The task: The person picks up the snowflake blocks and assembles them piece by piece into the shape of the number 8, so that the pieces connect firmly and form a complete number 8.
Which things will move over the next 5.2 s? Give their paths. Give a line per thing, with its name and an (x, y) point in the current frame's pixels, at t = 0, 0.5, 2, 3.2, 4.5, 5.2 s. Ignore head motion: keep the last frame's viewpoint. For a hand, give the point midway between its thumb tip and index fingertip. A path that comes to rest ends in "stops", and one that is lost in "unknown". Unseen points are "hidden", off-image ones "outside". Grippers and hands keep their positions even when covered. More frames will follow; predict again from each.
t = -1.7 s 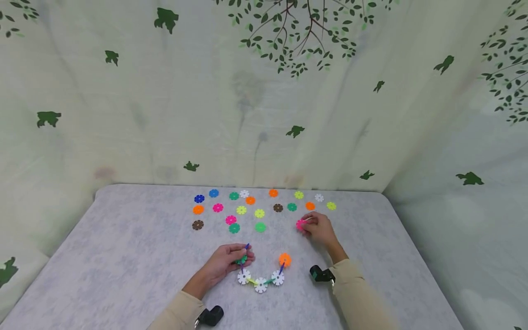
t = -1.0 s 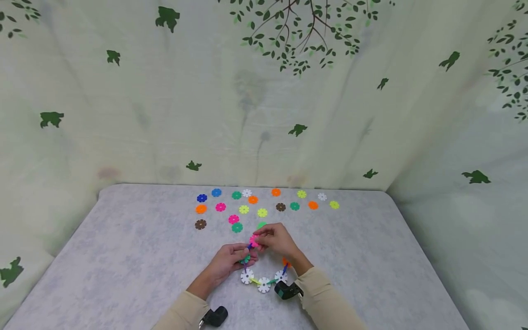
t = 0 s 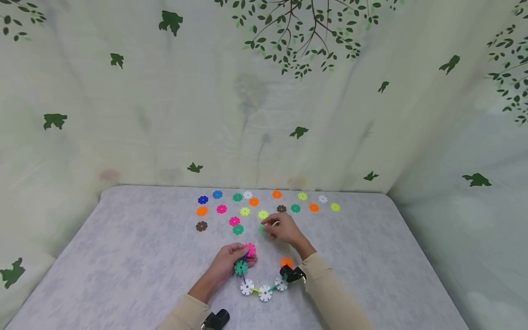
pink snowflake block: (251, 249) (250, 250) (250, 248) (249, 259) stops
light green snowflake block: (262, 229) (263, 231) (257, 244) (254, 250) (250, 251) (249, 251)
yellow snowflake block: (335, 207) (335, 207) (335, 207) (335, 207) (277, 231) (253, 243)
right hand: (253, 228) (257, 230) (251, 245) (269, 229) (272, 228) (246, 239)

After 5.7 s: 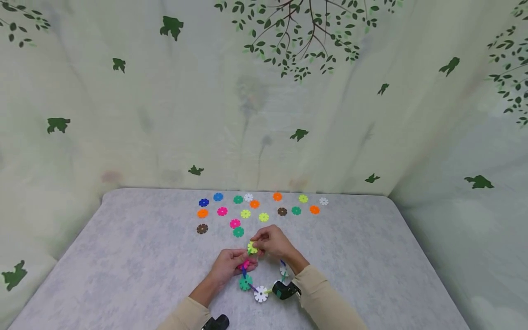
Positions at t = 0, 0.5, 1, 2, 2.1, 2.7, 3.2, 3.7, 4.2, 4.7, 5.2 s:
pink snowflake block: (245, 264) (245, 265) (241, 267) (242, 268) (241, 268) (241, 268) (242, 267) (241, 269) (241, 272) stops
light green snowflake block: (249, 255) (250, 256) (247, 257) (246, 258) (245, 258) (245, 258) (245, 258) (244, 260) (244, 261) stops
yellow snowflake block: (252, 247) (255, 248) (251, 248) (251, 249) (250, 250) (249, 249) (249, 249) (247, 251) (248, 252) (245, 255) (244, 256)
orange snowflake block: (314, 210) (314, 210) (314, 210) (266, 243) (262, 245) (259, 245) (259, 246) (254, 248) stops
right hand: (244, 244) (255, 235) (309, 209) (260, 243) (255, 246) (252, 246) (252, 246) (249, 247) (249, 248) (259, 239) (314, 209)

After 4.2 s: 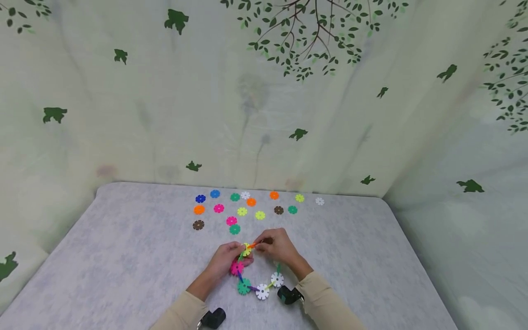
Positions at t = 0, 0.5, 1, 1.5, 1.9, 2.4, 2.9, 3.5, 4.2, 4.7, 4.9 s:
pink snowflake block: (238, 269) (236, 270) (235, 271) (234, 271) (234, 271) (235, 270) (235, 270) (234, 272) (232, 274) (232, 277) (231, 278)
light green snowflake block: (241, 258) (239, 260) (237, 261) (236, 261) (237, 261) (236, 260) (236, 260) (236, 262) (234, 264) stops
yellow snowflake block: (246, 249) (243, 252) (242, 254) (240, 253) (242, 253) (241, 252) (240, 252) (239, 253) (237, 255) stops
orange snowflake block: (252, 246) (251, 246) (249, 245) (248, 246) (249, 245) (249, 246) (248, 244) (248, 247) (245, 247) (243, 250) (241, 250)
white snowflake block: (319, 201) (319, 201) (319, 201) (317, 205) (309, 216) (264, 234) (256, 240) (254, 243) (252, 242) stops
teal green snowflake block: (293, 210) (293, 210) (293, 210) (293, 210) (293, 210) (293, 210) (293, 210) (293, 210) (293, 208) (288, 212) (271, 228)
right hand: (246, 245) (257, 237) (311, 208) (311, 205) (301, 214) (256, 231) (249, 238) (246, 240) (285, 207) (277, 215) (263, 228)

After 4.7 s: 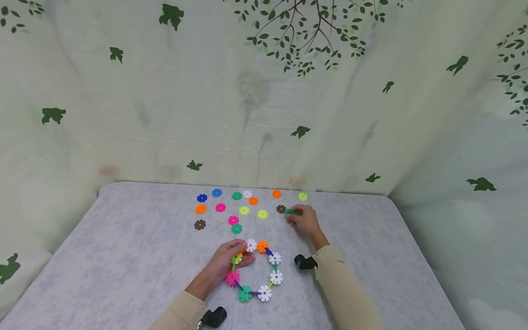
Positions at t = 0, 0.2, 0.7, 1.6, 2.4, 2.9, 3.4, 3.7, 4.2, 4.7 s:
teal green snowflake block: (290, 212) (273, 228) (259, 245) (259, 245) (254, 243) stops
right hand: (279, 215) (265, 228) (251, 246) (249, 244) (259, 244) (256, 242) stops

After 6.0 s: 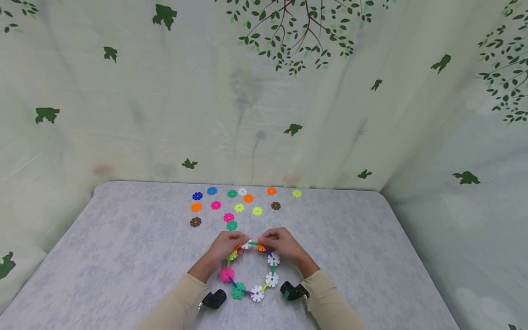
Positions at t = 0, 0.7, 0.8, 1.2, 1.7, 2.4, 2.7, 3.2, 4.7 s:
multicolored snowflake block chain: (266, 281) (258, 276) (255, 274) (247, 276) (244, 278) (228, 263) (225, 267) stops
pink snowflake block: (228, 275) (227, 250) (226, 248) (222, 240) (222, 238) (216, 233) (212, 236) stops
light green snowflake block: (229, 264) (231, 241) (231, 239) (229, 234) (229, 232) (224, 230) (220, 232) stops
yellow snowflake block: (233, 255) (238, 234) (239, 230) (237, 229) (237, 228) (232, 227) (229, 231) stops
orange snowflake block: (238, 248) (247, 234) (248, 230) (246, 231) (245, 232) (240, 233) (237, 236) stops
white snowflake block: (247, 244) (255, 233) (256, 230) (254, 232) (254, 234) (248, 237) (245, 240) stops
teal green snowflake block: (254, 244) (262, 238) (262, 237) (259, 240) (257, 244) (249, 245) (246, 250) stops
brown snowflake block: (276, 205) (276, 205) (276, 205) (276, 205) (276, 205) (276, 205) (276, 205) (273, 211) (243, 230)
left hand: (242, 238) (228, 229) (234, 239) (241, 239) (240, 235) (236, 237) (233, 240) stops
right hand: (252, 242) (258, 238) (258, 237) (255, 240) (252, 245) (265, 221) (270, 207) (268, 209) (234, 228)

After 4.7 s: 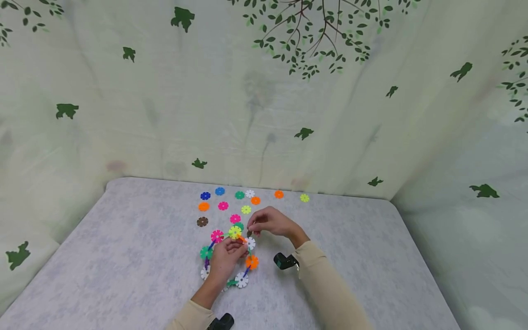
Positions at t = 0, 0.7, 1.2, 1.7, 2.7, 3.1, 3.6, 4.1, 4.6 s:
teal green snowflake block: (251, 253) (249, 253) (246, 255) (245, 257) stops
brown snowflake block: (250, 232) (248, 232) (248, 232) (246, 236) (242, 238) (242, 238) (243, 238) (244, 240) (244, 243)
yellow snowflake block: (264, 213) (264, 213) (264, 213) (264, 213) (264, 214) (257, 220) (245, 226) (243, 229) (242, 232)
right hand: (241, 229) (235, 233) (237, 234) (234, 237) (254, 215) (249, 218) (238, 222) (234, 226) (234, 229)

